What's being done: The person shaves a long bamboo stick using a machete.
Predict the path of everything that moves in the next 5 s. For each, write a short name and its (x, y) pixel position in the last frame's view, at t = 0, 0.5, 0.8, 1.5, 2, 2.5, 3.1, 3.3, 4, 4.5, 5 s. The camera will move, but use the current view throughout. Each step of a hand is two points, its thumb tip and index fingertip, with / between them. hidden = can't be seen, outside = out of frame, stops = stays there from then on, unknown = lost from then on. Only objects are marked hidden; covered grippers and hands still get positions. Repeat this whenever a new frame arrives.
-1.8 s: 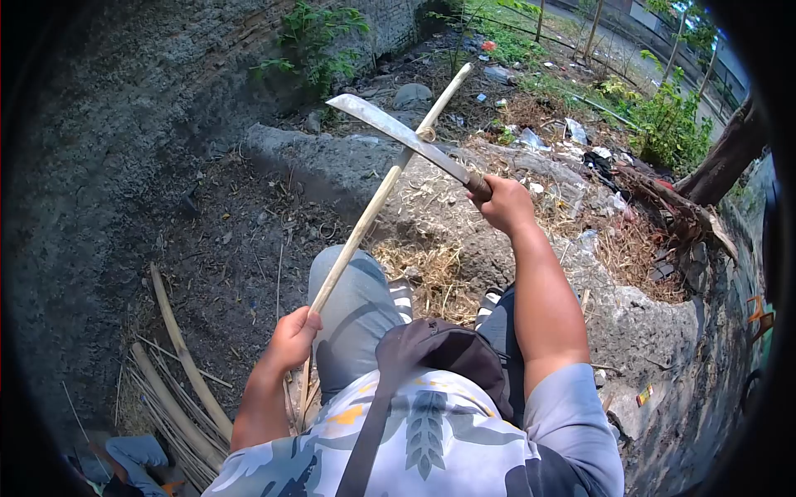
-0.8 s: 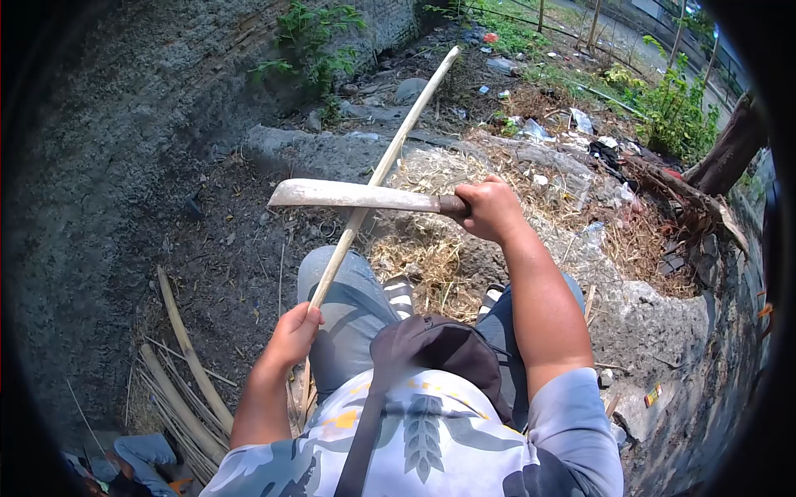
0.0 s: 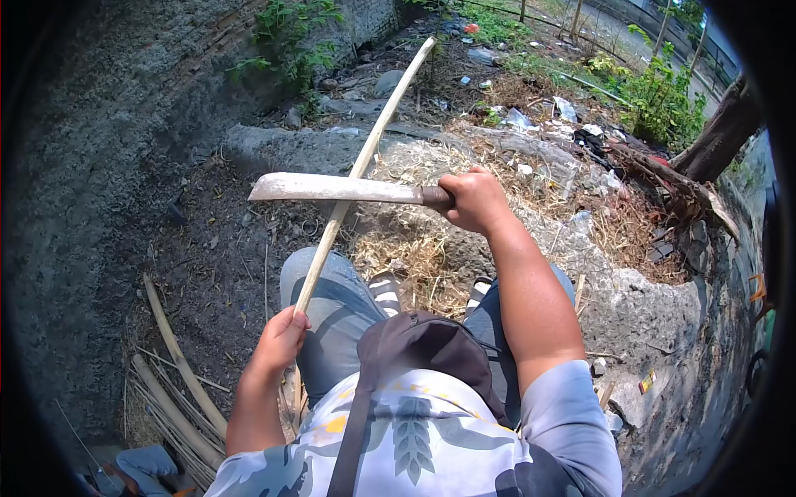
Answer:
machete with brown handle: (353, 189) (353, 191) (353, 191) (352, 189) (350, 189) (349, 185) (347, 144) (380, 99) (402, 91) (406, 89) (465, 80)
long pale bamboo stick: (348, 191) (347, 193) (348, 193) (347, 192) (347, 191) (349, 190) (359, 193) (378, 198) (390, 205) (372, 199) (375, 211)
left hand: (302, 310)/(308, 327) (301, 312)/(308, 329) (301, 312)/(308, 328) (301, 310)/(307, 328) (302, 311)/(308, 328) (302, 311)/(308, 328) (309, 311)/(314, 328) (318, 313)/(322, 329) (321, 318)/(321, 335) (308, 316)/(312, 332) (301, 320)/(303, 336)
right hand: (448, 205)/(449, 196) (447, 207)/(448, 197) (447, 207)/(448, 197) (443, 206)/(447, 197) (443, 208)/(446, 199) (431, 208)/(445, 199) (417, 203)/(432, 196) (419, 190)/(429, 184) (433, 183)/(439, 176) (442, 178)/(448, 172) (460, 163)/(467, 159)

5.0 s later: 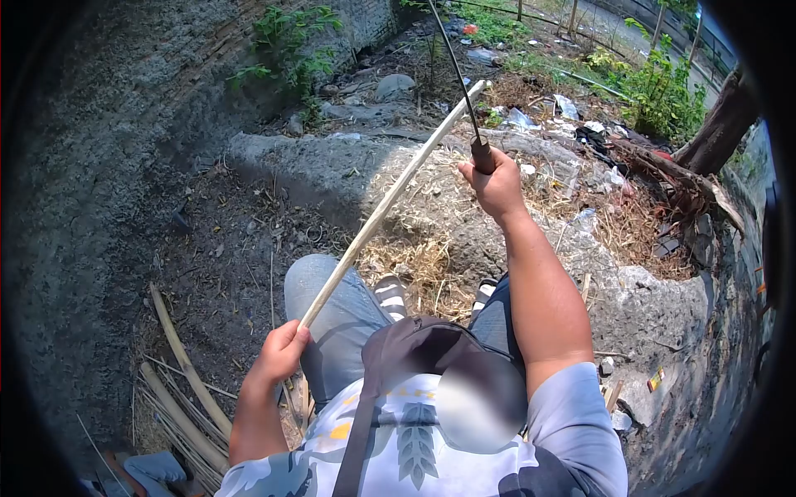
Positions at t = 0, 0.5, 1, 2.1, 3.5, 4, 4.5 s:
machete with brown handle: (461, 82) (491, 76) (338, 204) (340, 207) (388, 142) (328, 242) (397, 137)
long pale bamboo stick: (377, 216) (321, 202) (356, 185) (365, 201) (377, 226) (351, 190) (344, 206)
left hand: (306, 327)/(308, 342) (282, 321)/(288, 336) (311, 299)/(318, 316) (311, 317)/(316, 336) (317, 337)/(319, 356) (311, 308)/(319, 326) (303, 318)/(309, 336)
right hand: (459, 165)/(467, 162) (477, 150)/(486, 153) (426, 214)/(432, 198) (436, 216)/(436, 208) (455, 194)/(460, 187) (425, 233)/(426, 220) (468, 189)/(467, 182)

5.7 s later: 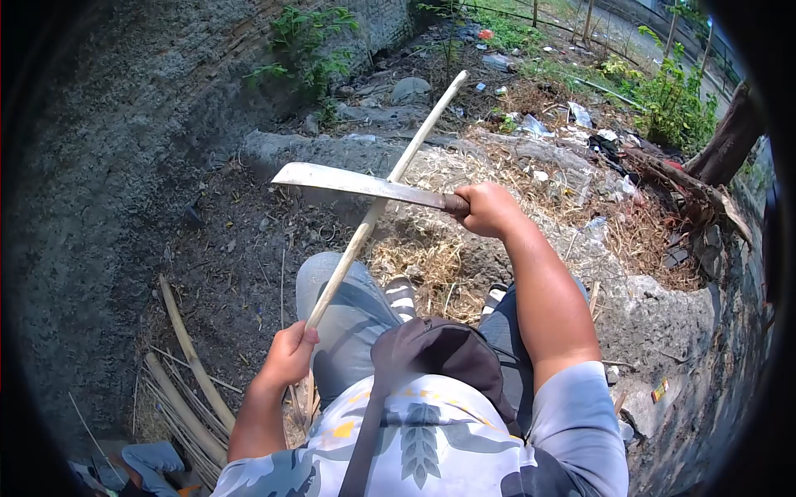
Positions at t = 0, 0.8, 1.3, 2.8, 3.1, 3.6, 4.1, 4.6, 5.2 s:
machete with brown handle: (372, 186) (348, 225) (354, 199) (376, 181) (382, 180) (395, 177) (356, 233) (467, 91) (488, 85)
long pale bamboo stick: (371, 219) (384, 214) (371, 196) (383, 219) (381, 220) (381, 233) (380, 211) (363, 200) (365, 211)
left hand: (314, 330)/(314, 345) (325, 322)/(325, 336) (321, 315)/(324, 330) (325, 331)/(326, 345) (326, 329)/(331, 345) (326, 327)/(326, 342) (313, 319)/(316, 335) (301, 325)/(305, 342) (303, 328)/(306, 343)
right hand: (463, 216)/(460, 209) (445, 229)/(443, 220) (453, 225)/(449, 215) (466, 211)/(465, 203) (466, 216)/(465, 209) (469, 214)/(468, 207) (447, 216)/(449, 210) (486, 171)/(499, 171) (490, 167)/(499, 169)

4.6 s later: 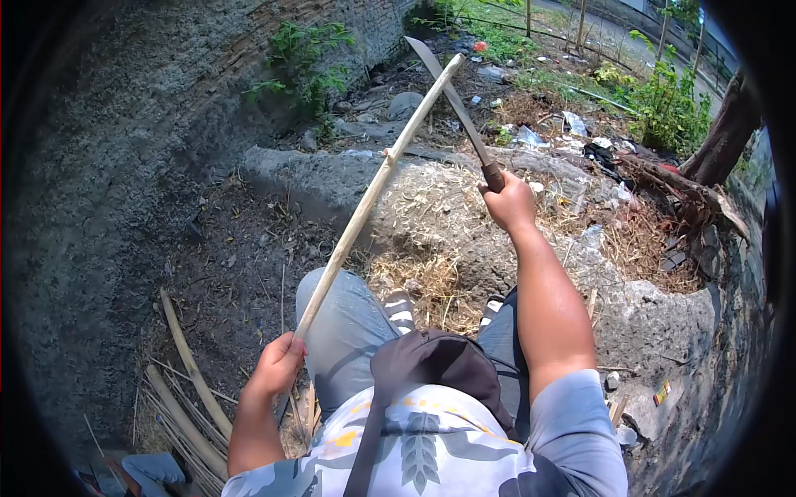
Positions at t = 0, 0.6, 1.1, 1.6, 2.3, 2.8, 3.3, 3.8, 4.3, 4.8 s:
machete with brown handle: (459, 107) (479, 101) (409, 139) (368, 196) (384, 183) (384, 174) (343, 273) (354, 231) (384, 189) (424, 147)
long pale bamboo stick: (359, 216) (362, 227) (360, 228) (374, 235) (376, 241) (365, 233) (378, 230) (370, 243) (353, 249) (349, 254)
left hand: (301, 338)/(305, 354) (303, 341)/(307, 355) (304, 340)/(304, 352) (317, 340)/(319, 353) (320, 346)/(323, 361) (317, 341)/(321, 356) (325, 339)/(329, 353) (320, 348)/(326, 362) (306, 355)/(309, 368) (295, 360)/(300, 375)
right hand: (480, 185)/(492, 185) (483, 181)/(492, 183) (469, 200)/(473, 195) (461, 224)/(457, 215) (463, 222)/(459, 216) (463, 216)/(460, 212) (429, 252)/(429, 248) (442, 237)/(440, 231) (461, 222)/(461, 216) (483, 206)/(485, 198)

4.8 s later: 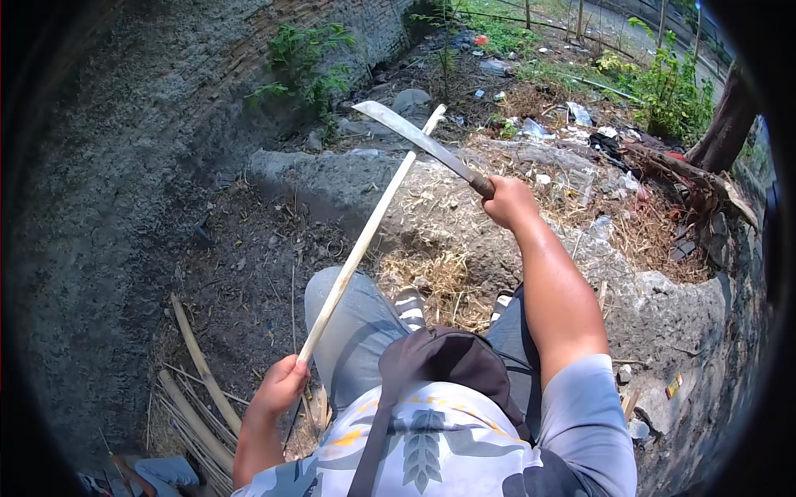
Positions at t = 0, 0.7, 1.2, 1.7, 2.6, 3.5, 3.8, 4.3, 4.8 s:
machete with brown handle: (427, 143) (419, 143) (346, 272) (348, 236) (395, 161) (360, 222) (345, 243) (338, 261) (350, 222)
long pale bamboo stick: (356, 253) (362, 253) (372, 227) (370, 216) (369, 237) (374, 205) (382, 194) (380, 196) (380, 207)
left hand: (305, 360)/(309, 376) (312, 364)/(316, 378) (329, 344)/(333, 359) (329, 338)/(336, 354) (321, 355)/(325, 371) (335, 323)/(341, 336) (341, 309)/(347, 323) (340, 312)/(346, 327) (340, 326)/(345, 339)
right hand: (489, 200)/(490, 192) (474, 203)/(478, 196) (434, 249)/(434, 244) (444, 239)/(443, 228) (471, 210)/(468, 200) (448, 235)/(450, 223) (433, 240)/(438, 227) (429, 250)/(426, 238) (438, 235)/(439, 225)

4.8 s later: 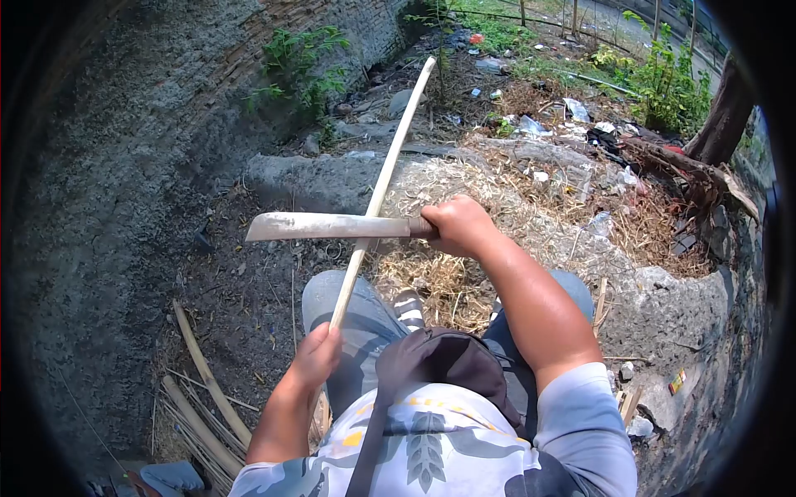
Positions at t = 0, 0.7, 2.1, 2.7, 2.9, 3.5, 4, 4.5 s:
machete with brown handle: (343, 226) (337, 275) (347, 276) (328, 262) (335, 252) (331, 261) (331, 254) (347, 248)
long pale bamboo stick: (373, 210) (389, 235) (362, 228) (363, 209) (369, 210) (365, 211) (368, 220) (392, 237)
left hand: (336, 329)/(342, 343) (339, 345)/(344, 358) (320, 336)/(322, 344) (329, 332)/(338, 344) (331, 328)/(337, 343) (331, 330)/(337, 344) (326, 342)/(333, 355) (330, 352)/(335, 362)
right hand: (432, 236)/(433, 226) (423, 259)/(424, 251) (434, 260)/(426, 251) (422, 260)/(419, 247) (430, 249)/(425, 236) (427, 253)/(421, 241) (426, 254)/(424, 242) (443, 245)/(438, 236)

